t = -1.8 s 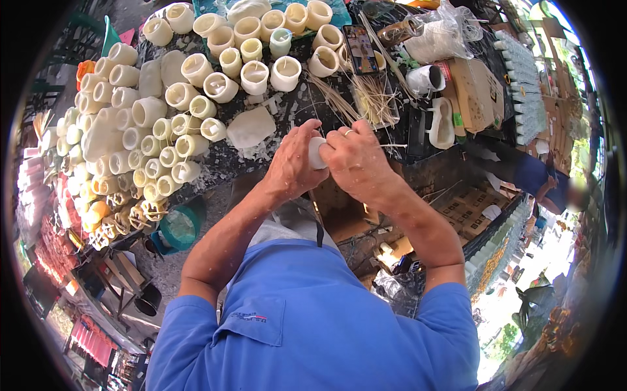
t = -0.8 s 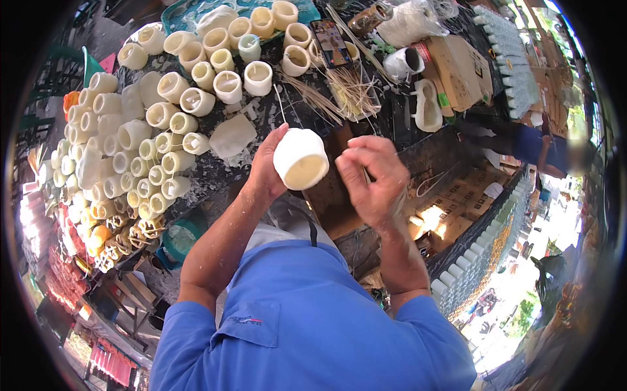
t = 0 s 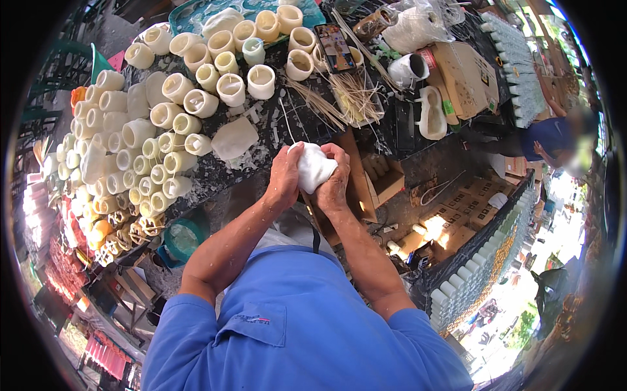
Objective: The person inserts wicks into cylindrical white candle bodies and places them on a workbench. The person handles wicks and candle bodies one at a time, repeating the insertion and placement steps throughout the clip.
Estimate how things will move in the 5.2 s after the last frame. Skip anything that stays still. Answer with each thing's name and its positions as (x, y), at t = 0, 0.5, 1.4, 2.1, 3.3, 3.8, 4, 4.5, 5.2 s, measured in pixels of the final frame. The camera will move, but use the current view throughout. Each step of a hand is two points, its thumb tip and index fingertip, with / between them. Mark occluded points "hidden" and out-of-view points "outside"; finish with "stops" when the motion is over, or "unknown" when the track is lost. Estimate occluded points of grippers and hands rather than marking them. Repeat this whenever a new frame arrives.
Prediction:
white cylindrical candle mold: (313, 167) (314, 153) (306, 140) (295, 135) (290, 129) stops
thin white wick: (287, 122) (281, 123) (334, 146) hidden (301, 125) stops
left hand: (297, 143)/(302, 149) (297, 131)/(299, 130) (281, 145)/(283, 148) (282, 149)/(281, 143) (311, 190)/(304, 186) (312, 184)/(310, 172) (312, 185)/(305, 172) (310, 171)/(306, 156) (311, 183)/(312, 180)
right hand: (314, 158)/(322, 148) (331, 176)/(335, 162) (311, 157)/(329, 138) (289, 154)/(305, 121) (318, 216)/(321, 211) (314, 201)/(317, 199) (314, 195)/(317, 198) (314, 185)/(321, 182) (322, 173)/(326, 174)

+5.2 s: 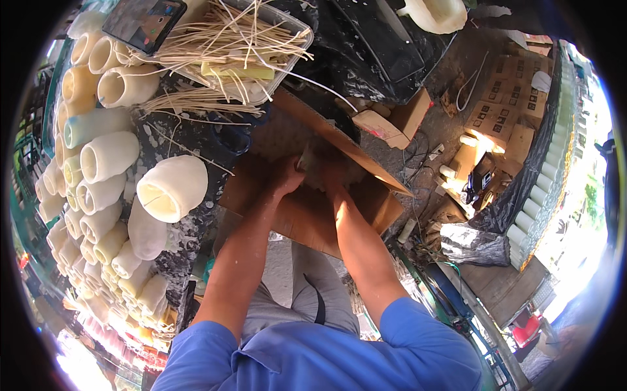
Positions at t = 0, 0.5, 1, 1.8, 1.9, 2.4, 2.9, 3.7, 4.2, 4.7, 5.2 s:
green and white wax scrap: (307, 161) (316, 177) (366, 179) (178, 105) stops
left hand: (304, 171)/(305, 165) (311, 173)/(314, 170) (284, 137)/(277, 130) (295, 135)/(290, 124) (293, 133)/(288, 122) (277, 133)/(272, 121) (276, 141)/(270, 126) (273, 128)/(267, 117) (297, 167)/(293, 155) (284, 136)/(276, 123) (273, 150)/(266, 142)
right hand: (315, 145)/(322, 142) (319, 169)/(316, 167) (381, 189)/(380, 173) (317, 186)/(324, 173) (301, 162)/(307, 142) (275, 119)/(275, 109) (253, 120)/(255, 113) (274, 129)/(273, 123) (313, 170)/(310, 159) (307, 176)/(311, 169) (305, 175)/(311, 164)

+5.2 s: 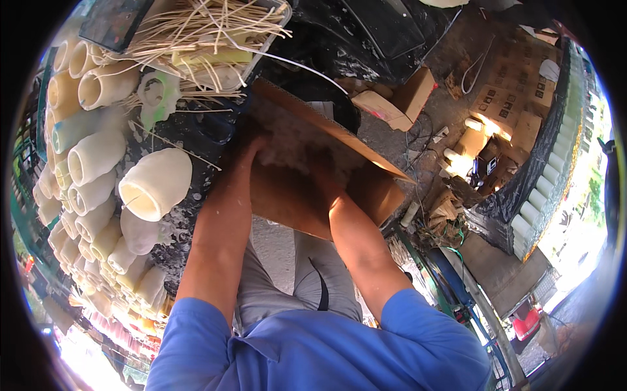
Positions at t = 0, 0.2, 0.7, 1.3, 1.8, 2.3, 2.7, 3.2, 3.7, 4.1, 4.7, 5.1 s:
handful of small white wax pieces: hidden hidden (294, 162) (316, 183) (53, 199) (104, 140) (91, 163) (88, 160) stops
small white wax stick: hidden hidden hidden hidden hidden hidden hidden (194, 108) (175, 122) (160, 156) (201, 180) (194, 181)
left hand: (268, 134)/(261, 126) (279, 138)/(274, 131) (296, 141)/(294, 134) (354, 172)/(348, 154) (120, 104)/(112, 76) (114, 104)/(127, 79) (124, 194)/(114, 163) (175, 199)/(144, 183) (144, 191)/(138, 175) (148, 194)/(139, 168) (142, 186)/(138, 159) (145, 201)/(141, 172)
right hand: (304, 158)/(310, 146) (304, 147)/(302, 141) (295, 139)/(289, 139) (358, 166)/(330, 152) (173, 59)/(124, 87) (152, 62)/(141, 85) (166, 101)/(177, 89) (187, 88)/(185, 79) (162, 113)/(172, 105) (157, 171)/(164, 154) (189, 196)/(199, 178) (176, 190)/(178, 165)

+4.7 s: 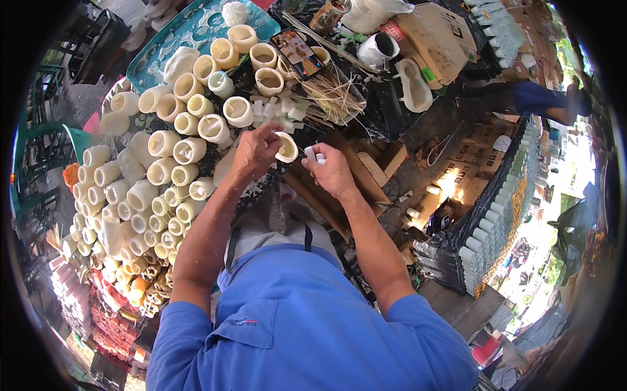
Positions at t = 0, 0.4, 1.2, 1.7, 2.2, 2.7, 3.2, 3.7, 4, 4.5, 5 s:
small white wax stick: (310, 154) (308, 153) (301, 153) (298, 132) (297, 114) hidden hidden hidden hidden hidden hidden
small white wax stick: hidden hidden hidden hidden hidden hidden (295, 105) (289, 143) hidden hidden hidden
small white wax stick: hidden hidden hidden hidden hidden hidden hidden hidden hidden (301, 124) (299, 151)
right hand: (302, 159)/(304, 155) (295, 154)/(300, 144) (294, 157)/(297, 142) (294, 156)/(296, 150) (293, 122)/(297, 115) (294, 124)/(293, 114) (295, 112)/(298, 109) (294, 157)/(294, 150) (299, 121)/(301, 120) (294, 131)/(306, 118) (301, 153)/(303, 145)

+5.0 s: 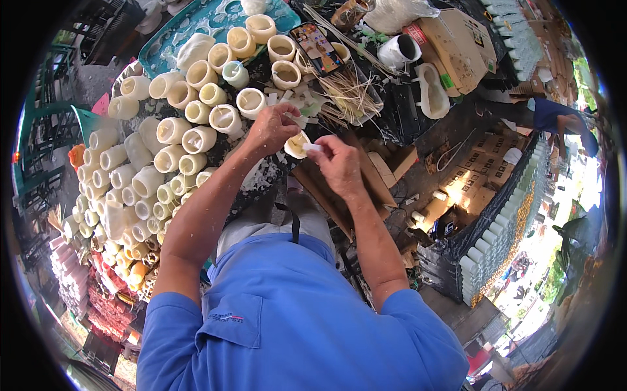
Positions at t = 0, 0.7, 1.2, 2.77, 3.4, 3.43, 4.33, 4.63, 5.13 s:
small white wax stick: (312, 148) (303, 144) (298, 143) hidden hidden hidden hidden hidden hidden
small white wax stick: hidden hidden hidden hidden (308, 120) (312, 128) (296, 140) (310, 156) (308, 174)
left hand: (296, 130)/(296, 117) (296, 133)/(294, 119) (279, 160)/(274, 152) (289, 155)/(283, 149) (287, 178)/(280, 167) (291, 179)/(284, 167) (287, 146)/(284, 133) (304, 163)/(299, 150) (305, 180)/(306, 174)
right hand: (313, 151)/(316, 143) (300, 157)/(300, 148) (300, 113)/(302, 103) (291, 114)/(287, 113) (315, 120)/(315, 116) (318, 130)/(317, 125) (311, 143)/(309, 141) (317, 156)/(314, 148) (307, 175)/(309, 168)

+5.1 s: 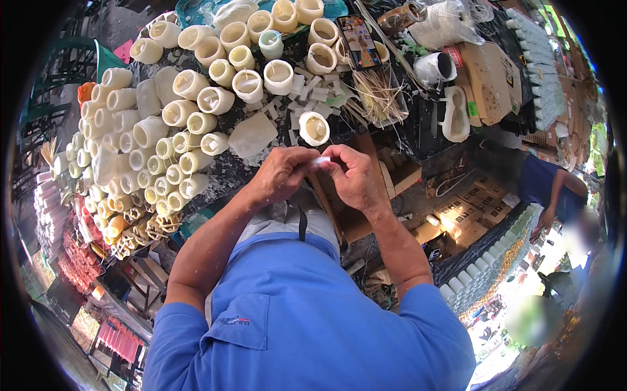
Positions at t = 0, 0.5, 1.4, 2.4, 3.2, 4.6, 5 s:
small white wax stick: (320, 161) (330, 108) (313, 145) (314, 128) hidden hidden hidden
left hand: (316, 167)/(318, 161) (291, 147)/(282, 146) (315, 152)/(314, 151) (309, 139)/(305, 119) (315, 131)/(315, 126) (314, 144)/(308, 128) (314, 142)/(309, 124)
right hand: (320, 162)/(323, 156) (338, 112)/(340, 108) (323, 150)/(324, 145) (328, 135)/(328, 132) (321, 132)/(327, 118) stops

